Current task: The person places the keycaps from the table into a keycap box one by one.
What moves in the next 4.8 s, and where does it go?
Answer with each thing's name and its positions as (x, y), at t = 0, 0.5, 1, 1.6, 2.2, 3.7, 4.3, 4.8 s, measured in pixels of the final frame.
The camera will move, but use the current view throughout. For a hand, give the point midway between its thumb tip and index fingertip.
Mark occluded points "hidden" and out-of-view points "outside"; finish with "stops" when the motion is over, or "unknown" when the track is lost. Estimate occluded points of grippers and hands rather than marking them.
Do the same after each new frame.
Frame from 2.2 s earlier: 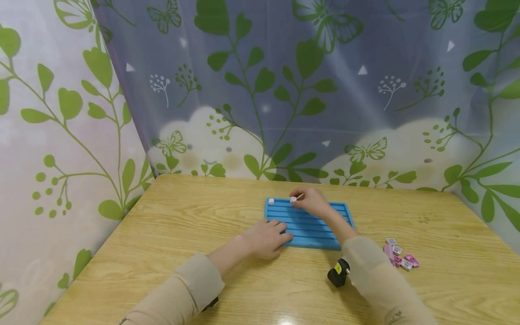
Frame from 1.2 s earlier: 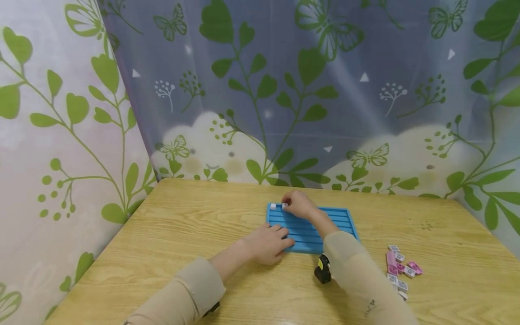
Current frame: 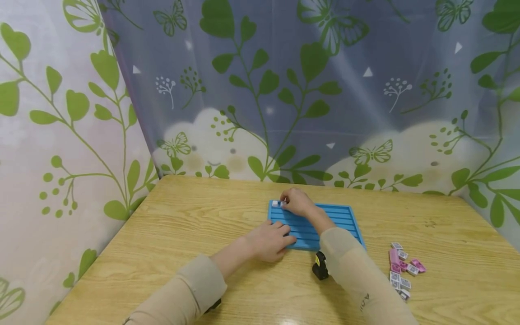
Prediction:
right hand: (281, 201) (279, 201) (278, 201) (279, 201) (279, 200) (312, 205) (346, 219) (374, 232)

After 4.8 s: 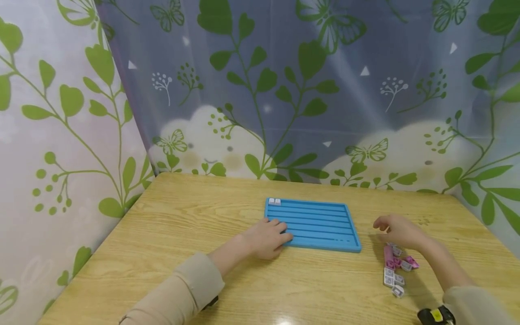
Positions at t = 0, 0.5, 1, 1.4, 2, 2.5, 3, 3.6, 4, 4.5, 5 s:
small white keycap: (391, 243) (391, 243) (387, 240) (386, 236) (382, 231) (377, 229) (367, 226) (354, 220) (348, 219) (343, 216) (337, 211)
right hand: (369, 229) (374, 239) (376, 238) (380, 233) (372, 227) (366, 225) (356, 224) (348, 218) (342, 215) (338, 213) (331, 209)

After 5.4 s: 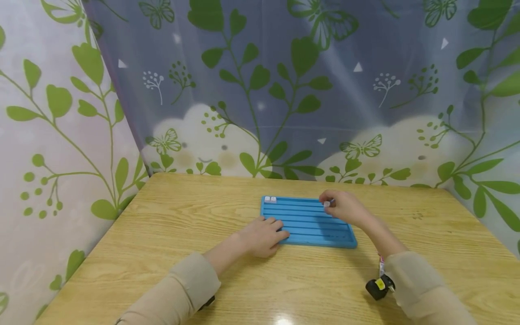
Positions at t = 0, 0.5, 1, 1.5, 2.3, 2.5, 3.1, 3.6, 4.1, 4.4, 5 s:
small white keycap: (327, 204) (319, 202) (311, 201) (299, 201) (289, 202) (288, 200) (285, 200) (284, 201) (283, 200) stops
right hand: (320, 203) (314, 201) (306, 199) (296, 199) (286, 199) (285, 198) (282, 197) (282, 198) (281, 198) stops

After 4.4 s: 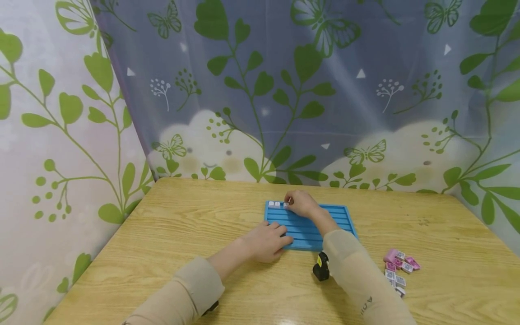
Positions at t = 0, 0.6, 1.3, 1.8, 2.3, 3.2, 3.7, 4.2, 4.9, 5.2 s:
small white keycap: (400, 255) (400, 255) (400, 255) hidden hidden hidden hidden hidden (397, 234) (392, 225)
right hand: (285, 202) (281, 203) (287, 197) (313, 195) (341, 203) (383, 249) (381, 253) (381, 247) (387, 233) (380, 225)

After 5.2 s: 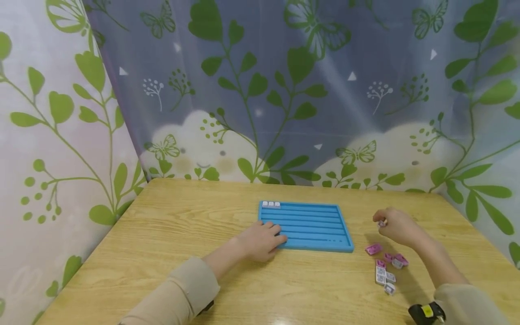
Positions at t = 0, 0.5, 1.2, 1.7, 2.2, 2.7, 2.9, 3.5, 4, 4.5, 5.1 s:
small white keycap: (382, 223) (362, 206) (339, 192) (332, 188) (331, 189) (331, 190) (329, 190) (317, 189) (303, 190) (292, 198) (290, 204)
right hand: (371, 223) (352, 205) (330, 191) (324, 188) (322, 190) (320, 189) (320, 190) (310, 188) (298, 190) (289, 198) (287, 201)

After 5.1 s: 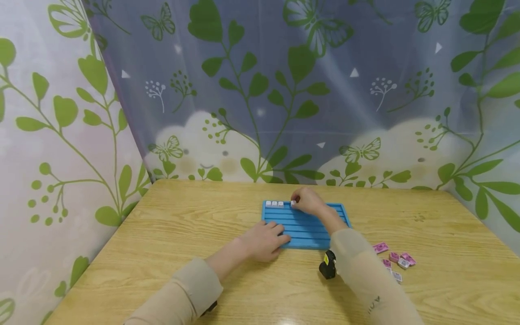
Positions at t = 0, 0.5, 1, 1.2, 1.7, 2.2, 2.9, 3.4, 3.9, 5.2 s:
right hand: (290, 201) (290, 201) (288, 202) (287, 202) (286, 202) (286, 202) (285, 202) (293, 200) (321, 207) (365, 244)

